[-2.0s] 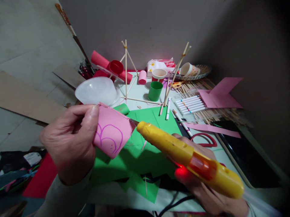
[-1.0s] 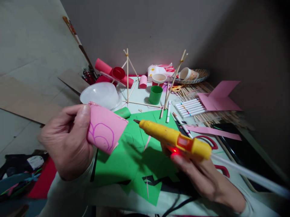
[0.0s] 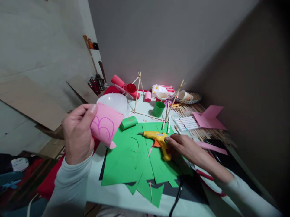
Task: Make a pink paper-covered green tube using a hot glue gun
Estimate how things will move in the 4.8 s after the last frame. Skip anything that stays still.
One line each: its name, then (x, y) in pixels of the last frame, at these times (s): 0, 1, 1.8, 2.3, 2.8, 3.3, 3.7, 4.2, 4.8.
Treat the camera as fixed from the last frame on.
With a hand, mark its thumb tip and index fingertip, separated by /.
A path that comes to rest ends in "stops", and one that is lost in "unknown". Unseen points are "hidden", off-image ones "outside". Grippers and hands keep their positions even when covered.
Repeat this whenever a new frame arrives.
pink paper with purple drawing: (106, 125) (89, 120) (100, 125) (123, 138) (124, 139) (128, 149) (139, 150) (140, 154) (141, 157)
green paper tube: (129, 123) (129, 123) (134, 121) (144, 144) (143, 143) (146, 138) (144, 139) (145, 143) (146, 143)
left hand: (97, 107)/(97, 109) (80, 104)/(79, 108) (99, 105)/(96, 109) (128, 118)/(124, 118) (130, 118)/(125, 120) (133, 123)/(129, 129) (135, 126)/(139, 135) (137, 130)/(141, 136) (141, 133)/(142, 125)
right hand: (164, 137)/(172, 149) (136, 116)/(127, 115) (136, 115)/(135, 117) (148, 134)/(146, 140) (147, 158)/(142, 130) (146, 138)/(146, 124) (144, 141)/(143, 125) (142, 146)/(140, 127) (147, 146)/(145, 126)

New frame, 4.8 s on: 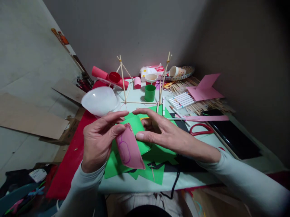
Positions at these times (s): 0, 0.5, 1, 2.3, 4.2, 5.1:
pink paper with purple drawing: (129, 147) (129, 147) (131, 145) (128, 173) (154, 129) (150, 138)
green paper tube: (137, 131) (141, 133) (143, 132) (147, 148) hidden (143, 123)
left hand: (125, 122)/(125, 114) (128, 122)/(126, 117) (129, 123)/(130, 122) (127, 145)/(130, 144) unknown
right hand: (132, 135)/(131, 115) (134, 136)/(133, 115) (135, 137)/(135, 114) (149, 116)/(138, 108) (156, 119)/(160, 127) (158, 126)/(154, 124)

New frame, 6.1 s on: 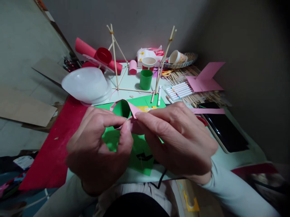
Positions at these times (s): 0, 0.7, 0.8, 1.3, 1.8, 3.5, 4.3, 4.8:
pink paper with purple drawing: (134, 113) (135, 113) (134, 112) (134, 109) (136, 106) (135, 102) (142, 112) (142, 115)
green paper tube: (122, 110) (121, 111) (121, 110) (119, 107) (117, 104) (153, 102) hidden hidden
left hand: (127, 123)/(127, 125) (129, 125)/(130, 128) (129, 124)/(130, 128) (123, 118)/(131, 123) (122, 120)/(132, 121) (116, 99)/(118, 101) (127, 109)/(127, 109) (131, 107)/(126, 102)
right hand: (141, 118)/(136, 120) (144, 127)/(131, 123) (143, 127)/(132, 121) (144, 136)/(129, 116) (142, 133)/(125, 113) (146, 116)/(153, 87) (159, 107)/(152, 105) (160, 111)/(148, 109)

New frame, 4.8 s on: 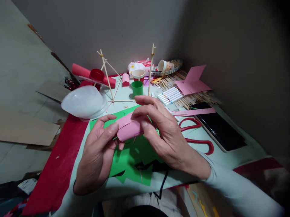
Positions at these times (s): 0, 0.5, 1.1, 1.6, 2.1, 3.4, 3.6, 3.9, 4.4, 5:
pink paper with purple drawing: (130, 127) (128, 128) (129, 127) (129, 125) (132, 125) (129, 126) (127, 128) (126, 130) (129, 133) (127, 131)
green paper tube: hidden hidden hidden hidden hidden hidden hidden (138, 126) (141, 131) (139, 124)
left hand: (120, 121)/(117, 115) (131, 128)/(123, 114) (132, 127)/(125, 120) (135, 126)/(125, 119) (135, 127)/(126, 120) (136, 123)/(127, 111) (133, 123)/(128, 115) (128, 124)/(124, 118) (132, 128)/(129, 124) (130, 126)/(127, 123)
right hand: (144, 121)/(132, 121) (142, 123)/(129, 123) (140, 121)/(133, 120) (142, 121)/(137, 120) (143, 118)/(138, 116) (140, 118)/(135, 117) (137, 120)/(133, 118) (139, 121)/(129, 117) (145, 124)/(131, 123) (135, 126)/(132, 119)

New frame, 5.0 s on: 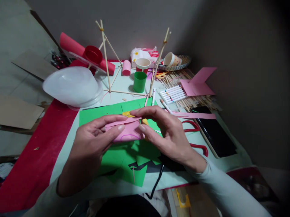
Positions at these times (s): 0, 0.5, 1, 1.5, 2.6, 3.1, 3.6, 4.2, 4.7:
pink paper with purple drawing: (126, 130) (131, 130) (131, 130) (132, 134) (130, 130) (131, 133) (129, 130) (129, 140) (132, 147)
left hand: (130, 125)/(125, 120) (131, 126)/(128, 121) (133, 127)/(123, 116) (123, 128)/(125, 126) (124, 129)/(124, 122) (127, 128)/(130, 124) (130, 127)/(125, 120) (136, 133)/(130, 124) (134, 135)/(125, 114)
right hand: (137, 126)/(134, 117) (142, 123)/(140, 115) (145, 124)/(143, 116) (148, 124)/(146, 122) (141, 124)/(138, 106) (142, 127)/(134, 115) (136, 129)/(129, 115) (140, 132)/(127, 121) (137, 155)/(121, 119)

